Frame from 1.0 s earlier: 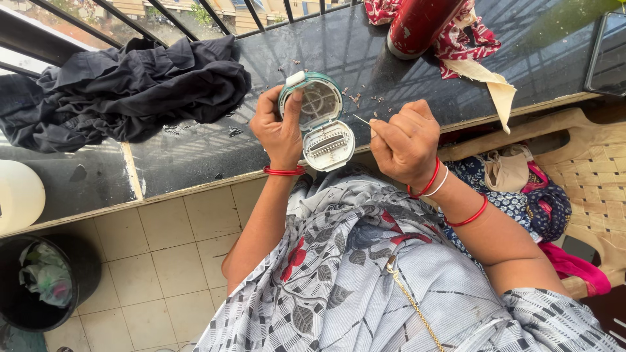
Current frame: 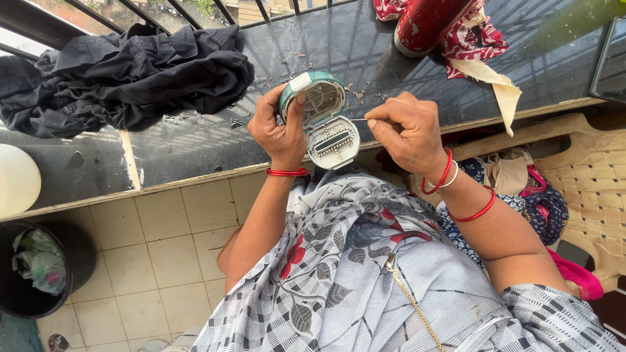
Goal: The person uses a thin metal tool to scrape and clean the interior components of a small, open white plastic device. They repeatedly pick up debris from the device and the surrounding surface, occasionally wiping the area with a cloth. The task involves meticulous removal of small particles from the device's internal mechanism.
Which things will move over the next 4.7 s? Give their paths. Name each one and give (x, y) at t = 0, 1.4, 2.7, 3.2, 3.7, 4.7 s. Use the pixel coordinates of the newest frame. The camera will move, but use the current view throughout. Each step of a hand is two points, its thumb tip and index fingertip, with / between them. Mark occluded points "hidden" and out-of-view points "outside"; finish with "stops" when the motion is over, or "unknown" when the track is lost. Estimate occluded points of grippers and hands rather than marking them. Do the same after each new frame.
white and teal hinged plastic device: (324, 120) (304, 100) (302, 107) (300, 107) (292, 112) (292, 127)
thin metal pin tool: (360, 119) (372, 87) (320, 75) (331, 75) (341, 75) (383, 82)
left hand: (304, 95)/(289, 88) (247, 97)/(260, 79) (263, 90)/(264, 88) (267, 86)/(264, 82) (247, 87)/(254, 84) (242, 120)/(252, 109)
right hand: (374, 121)/(371, 120) (379, 91)/(376, 92) (327, 84)/(327, 84) (333, 93)/(334, 95) (361, 85)/(363, 84) (325, 93)/(315, 95)

